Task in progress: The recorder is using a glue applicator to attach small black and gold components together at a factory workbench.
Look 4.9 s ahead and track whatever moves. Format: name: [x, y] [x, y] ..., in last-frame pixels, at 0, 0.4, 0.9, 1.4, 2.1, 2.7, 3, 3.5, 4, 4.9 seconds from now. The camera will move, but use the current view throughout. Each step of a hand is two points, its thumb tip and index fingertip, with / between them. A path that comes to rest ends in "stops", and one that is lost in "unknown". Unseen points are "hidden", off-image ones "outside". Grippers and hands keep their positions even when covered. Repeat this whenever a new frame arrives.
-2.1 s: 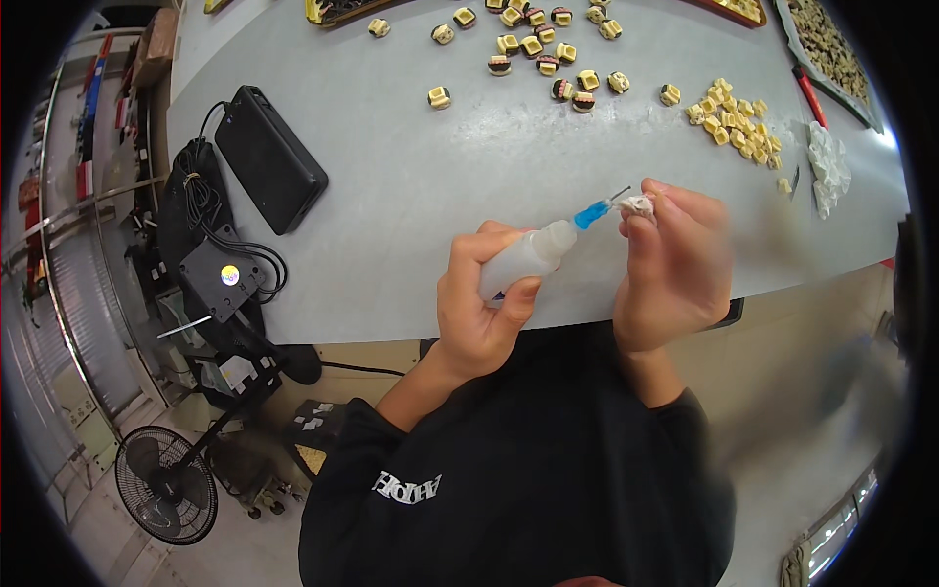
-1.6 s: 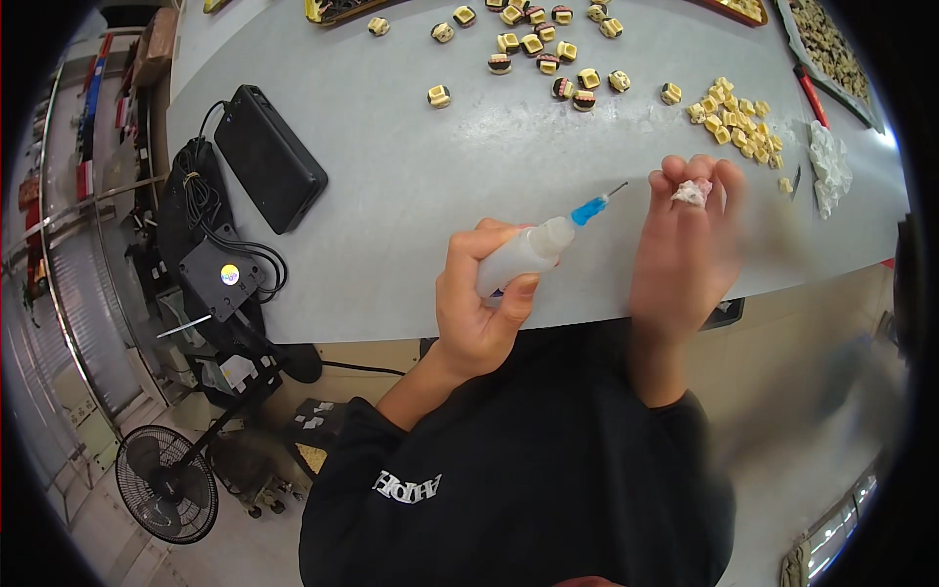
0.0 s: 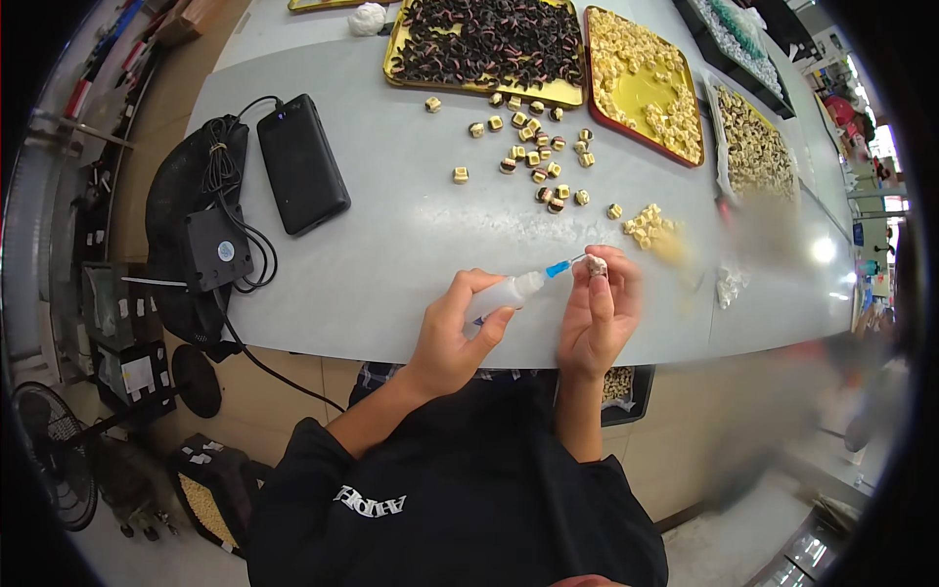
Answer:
translucent glue bottle with blue needle tip: [502, 295] [509, 297] [489, 296] [506, 298] [510, 304] [510, 303] [510, 306] stops
small crumpled white tissue wad: [596, 266] [608, 267] [574, 269] [590, 278] [589, 278] [593, 278] [594, 278] [597, 284] [595, 289] [591, 292]
left hand: [507, 311]/[500, 285] [514, 313]/[506, 289] [489, 309]/[487, 291] [505, 310]/[501, 291] [514, 322]/[508, 289] [514, 321]/[508, 291] [513, 324]/[510, 289] [510, 323]/[515, 292] [511, 327]/[515, 297] [494, 316]/[503, 305]
right hand: [595, 282]/[605, 255] [602, 283]/[613, 258] [569, 278]/[586, 258] [576, 286]/[601, 267] [576, 286]/[599, 269] [585, 288]/[600, 267] [590, 290]/[597, 266] [602, 295]/[590, 266] [601, 299]/[586, 272] [590, 298]/[586, 277]

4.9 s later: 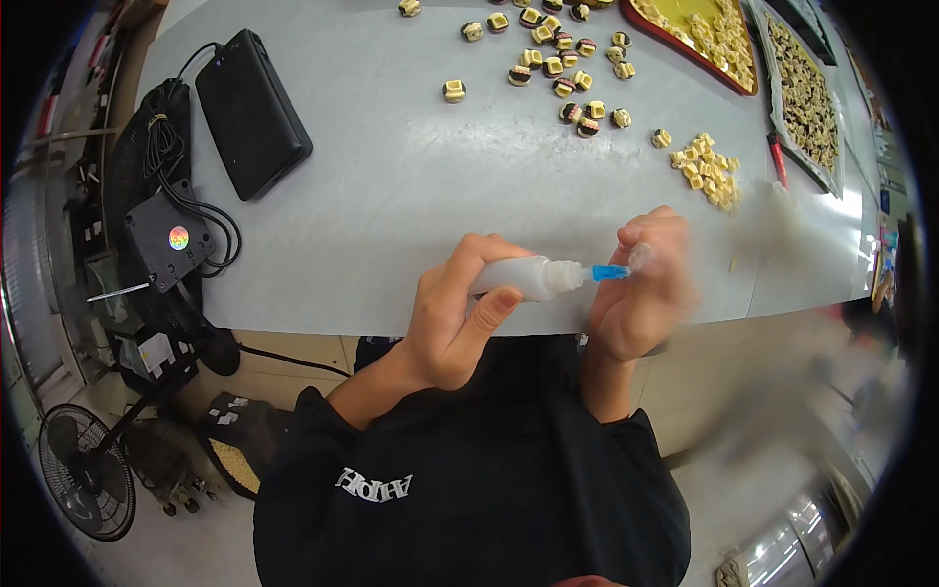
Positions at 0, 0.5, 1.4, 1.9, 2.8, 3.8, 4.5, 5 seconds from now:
translucent glue bottle with blue needle tip: [527, 277] [504, 273] [512, 276] [513, 279] [514, 282] [505, 279] [511, 281] [512, 273]
small crumpled white tissue wad: [641, 257] [653, 234] [649, 231] [649, 236] [646, 238] [621, 247] [637, 248] [646, 232]
left hand: [509, 285]/[520, 265] [512, 287]/[502, 260] [539, 293]/[495, 268] [540, 295]/[498, 270] [539, 300]/[497, 274] [523, 294]/[490, 271] [532, 298]/[496, 272] [528, 292]/[496, 259]
right hand: [639, 266]/[634, 235] [649, 256]/[636, 236] [625, 244]/[661, 231] [641, 255]/[659, 230] [652, 256]/[649, 227] [610, 256]/[631, 245] [644, 266]/[636, 249] [649, 255]/[644, 228]

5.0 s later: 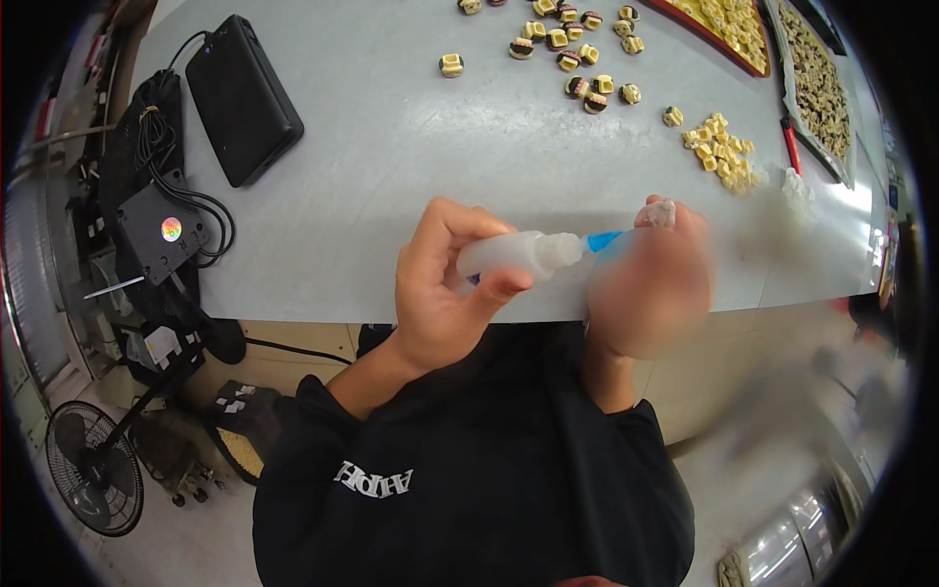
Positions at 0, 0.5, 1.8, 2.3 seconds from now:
translucent glue bottle with blue needle tip: [515, 257] [510, 217] stops
small crumpled white tissue wad: [659, 214] [634, 222] [567, 345] [566, 337]
left hand: [533, 278]/[498, 243] [524, 229]/[503, 202] [546, 339]/[550, 331] [538, 325]/[544, 324]
right hand: [662, 239]/[656, 211] [618, 236]/[650, 225] [577, 335]/[636, 366] [565, 347]/[636, 333]

